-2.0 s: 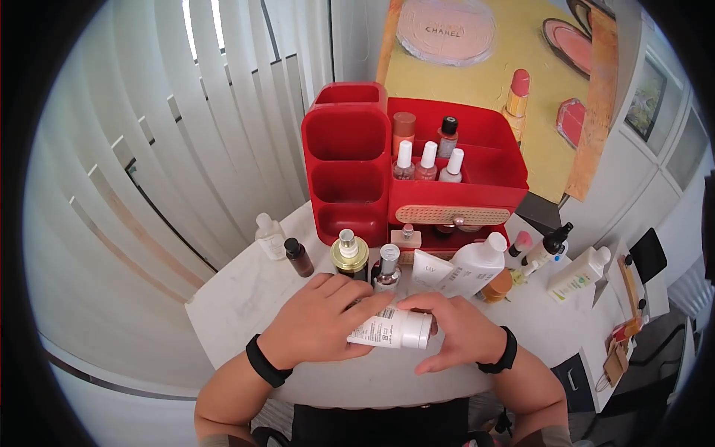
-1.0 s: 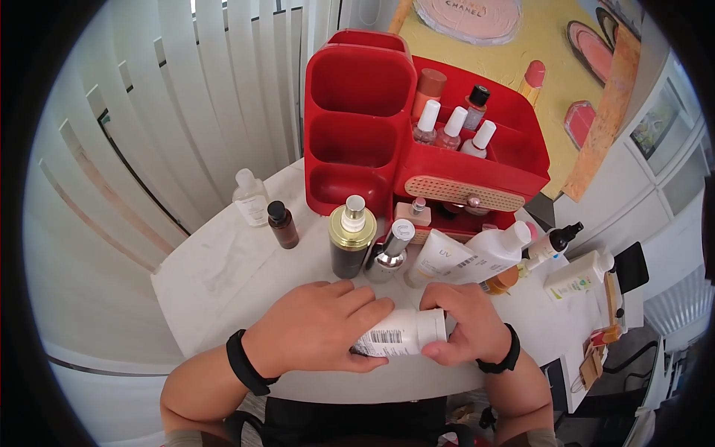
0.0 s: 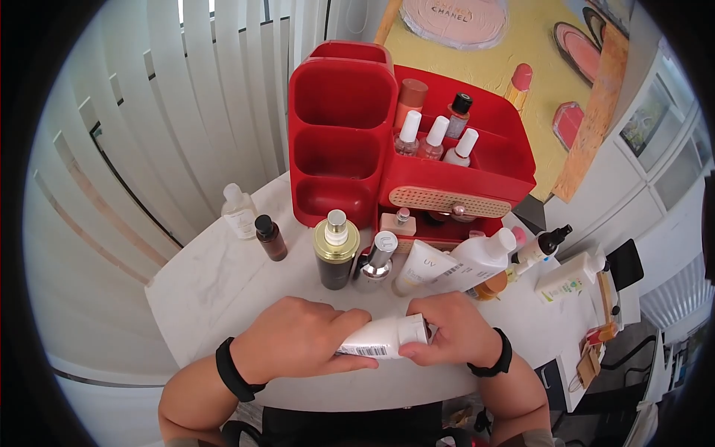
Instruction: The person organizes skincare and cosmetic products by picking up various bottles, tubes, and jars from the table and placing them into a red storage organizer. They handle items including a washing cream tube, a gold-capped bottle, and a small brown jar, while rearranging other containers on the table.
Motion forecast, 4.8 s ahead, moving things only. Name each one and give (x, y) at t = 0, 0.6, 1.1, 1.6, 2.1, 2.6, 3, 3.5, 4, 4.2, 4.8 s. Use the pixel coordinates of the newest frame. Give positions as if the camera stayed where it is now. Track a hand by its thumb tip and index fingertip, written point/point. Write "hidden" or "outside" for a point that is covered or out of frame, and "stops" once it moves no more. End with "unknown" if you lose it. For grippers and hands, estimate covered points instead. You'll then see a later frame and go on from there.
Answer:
left hand: (367, 364)/(358, 326) (364, 366)/(356, 331) (360, 364)/(350, 328) (361, 364)/(352, 330) (368, 362)/(352, 326) (368, 360)/(354, 325) (368, 361)/(355, 323) (371, 360)/(357, 320) (366, 365)/(360, 319) (359, 373)/(359, 335) (359, 379)/(360, 357)
right hand: (395, 354)/(418, 326) (393, 361)/(414, 330) (397, 362)/(400, 312) (402, 351)/(392, 308) (405, 349)/(396, 300) (405, 346)/(392, 300) (407, 346)/(392, 297) (426, 339)/(412, 298) (443, 351)/(440, 292) (454, 358)/(455, 292) (438, 357)/(450, 297)

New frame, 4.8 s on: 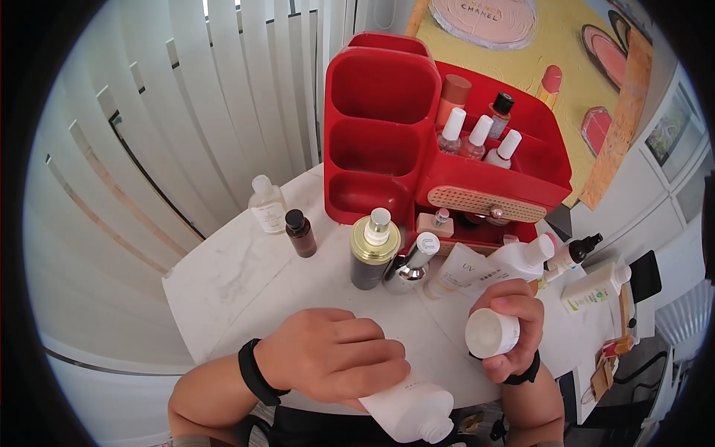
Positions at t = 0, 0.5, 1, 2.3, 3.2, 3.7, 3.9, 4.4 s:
left hand: (391, 387)/(394, 365) (390, 377)/(399, 358) (400, 358)/(402, 310) (396, 358)/(406, 312) (397, 364)/(407, 321) stops
right hand: (472, 366)/(490, 305) (459, 365)/(490, 314) (458, 359)/(469, 325) (437, 372)/(433, 322) (434, 365)/(433, 300) (436, 365)/(432, 310) (435, 367)/(439, 309) (431, 362)/(447, 317)

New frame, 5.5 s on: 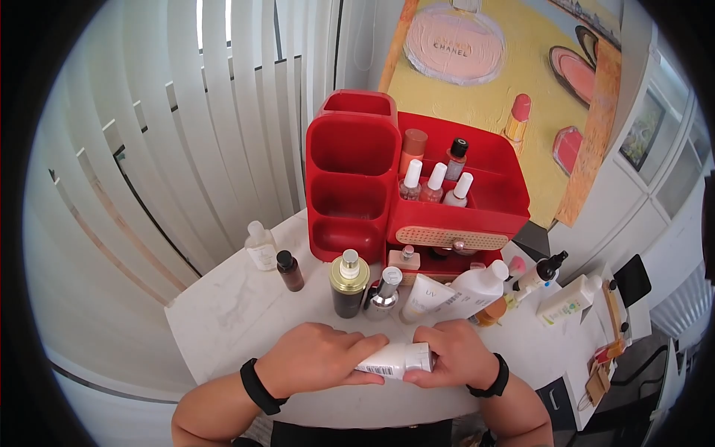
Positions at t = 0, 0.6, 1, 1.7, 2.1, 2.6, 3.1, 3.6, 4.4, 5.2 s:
left hand: (379, 381)/(382, 344) (378, 398)/(396, 348) (373, 405)/(387, 361) (373, 399)/(385, 354) (379, 399)/(393, 348) (382, 388)/(392, 338) (379, 396)/(394, 340) (377, 390)/(385, 347) (382, 393)/(385, 351) (380, 385)/(381, 341)
right hand: (401, 380)/(423, 351) (408, 389)/(411, 359) (405, 398)/(412, 364) (403, 394)/(428, 358) (404, 391)/(429, 359) (405, 385)/(431, 357) (408, 389)/(430, 355) (408, 385)/(427, 351) (406, 387)/(428, 356) (406, 381)/(424, 346)

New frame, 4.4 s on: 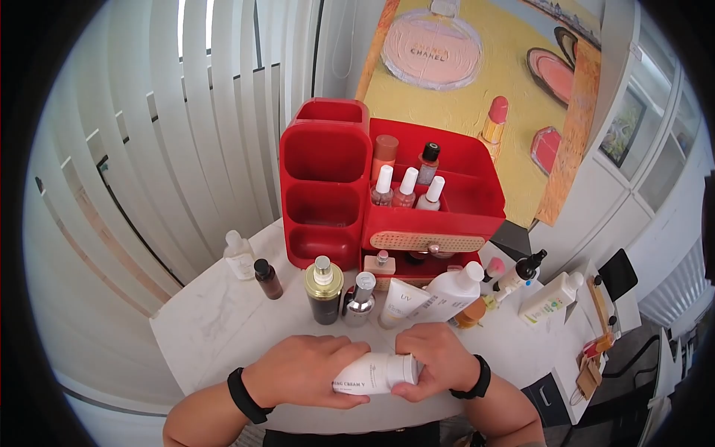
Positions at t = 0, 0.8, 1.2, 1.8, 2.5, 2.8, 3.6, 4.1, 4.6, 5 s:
left hand: (363, 397)/(363, 355) (361, 390)/(359, 346) (361, 391)/(359, 347) (363, 387)/(357, 344) (356, 387)/(369, 346) (357, 391)/(373, 346) (353, 393)/(374, 339) (358, 393)/(376, 338) (357, 395)/(376, 344) (357, 393)/(377, 344)
right hand: (386, 390)/(407, 359) (386, 384)/(403, 350) (385, 384)/(401, 349) (387, 383)/(395, 347) (386, 387)/(379, 345) (386, 383)/(383, 344) (385, 380)/(397, 341) (382, 383)/(404, 346) (405, 377)/(406, 350) (449, 355)/(412, 346)

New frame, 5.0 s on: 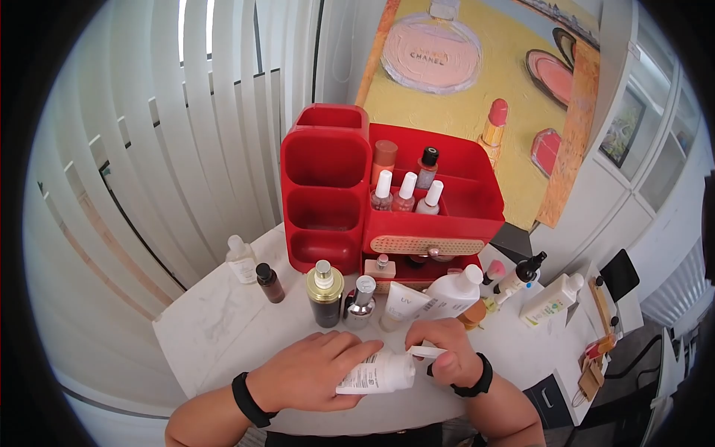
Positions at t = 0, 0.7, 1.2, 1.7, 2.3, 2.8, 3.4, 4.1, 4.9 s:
left hand: (358, 395)/(377, 347) (359, 393)/(379, 343) (361, 389)/(376, 338) (358, 386)/(370, 334) (362, 389)/(376, 336) (360, 386)/(373, 334) (360, 389)/(376, 342) (360, 386)/(373, 337) (366, 397)/(370, 343)
right hand: (448, 357)/(412, 349) (445, 325)/(414, 333) (443, 329)/(411, 332) (427, 361)/(398, 326) (406, 390)/(382, 340) (401, 392)/(377, 340) (397, 394)/(387, 340) (383, 378)/(399, 345) (385, 378)/(390, 340)

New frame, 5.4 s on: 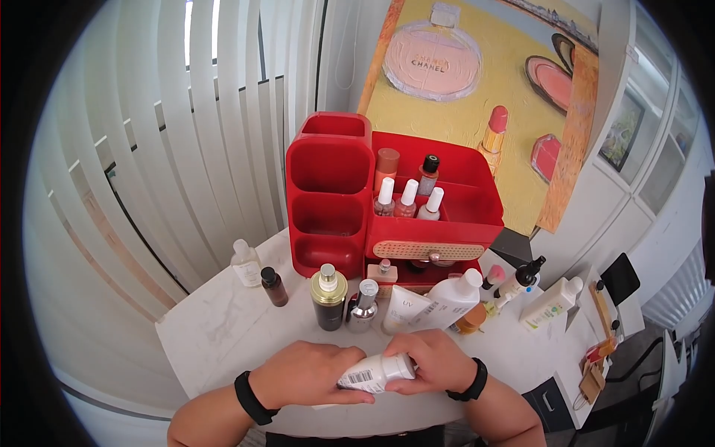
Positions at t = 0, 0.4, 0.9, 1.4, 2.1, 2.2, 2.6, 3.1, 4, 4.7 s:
left hand: (370, 400)/(357, 365) (374, 401)/(355, 364) (376, 397)/(357, 360) (368, 394)/(361, 357) (366, 391)/(355, 356) (367, 391)/(355, 357) (318, 361)/(330, 335) (340, 397)/(347, 341) (197, 336)/(186, 295) (262, 201)/(252, 197)
right hand: (384, 387)/(389, 354) (383, 382)/(390, 352) (383, 373)/(391, 347) (390, 388)/(397, 352) (390, 380)/(397, 344) (392, 382)/(397, 342) (484, 354)/(468, 312) (388, 392)/(409, 361) (398, 389)/(399, 380) (407, 379)/(408, 376)

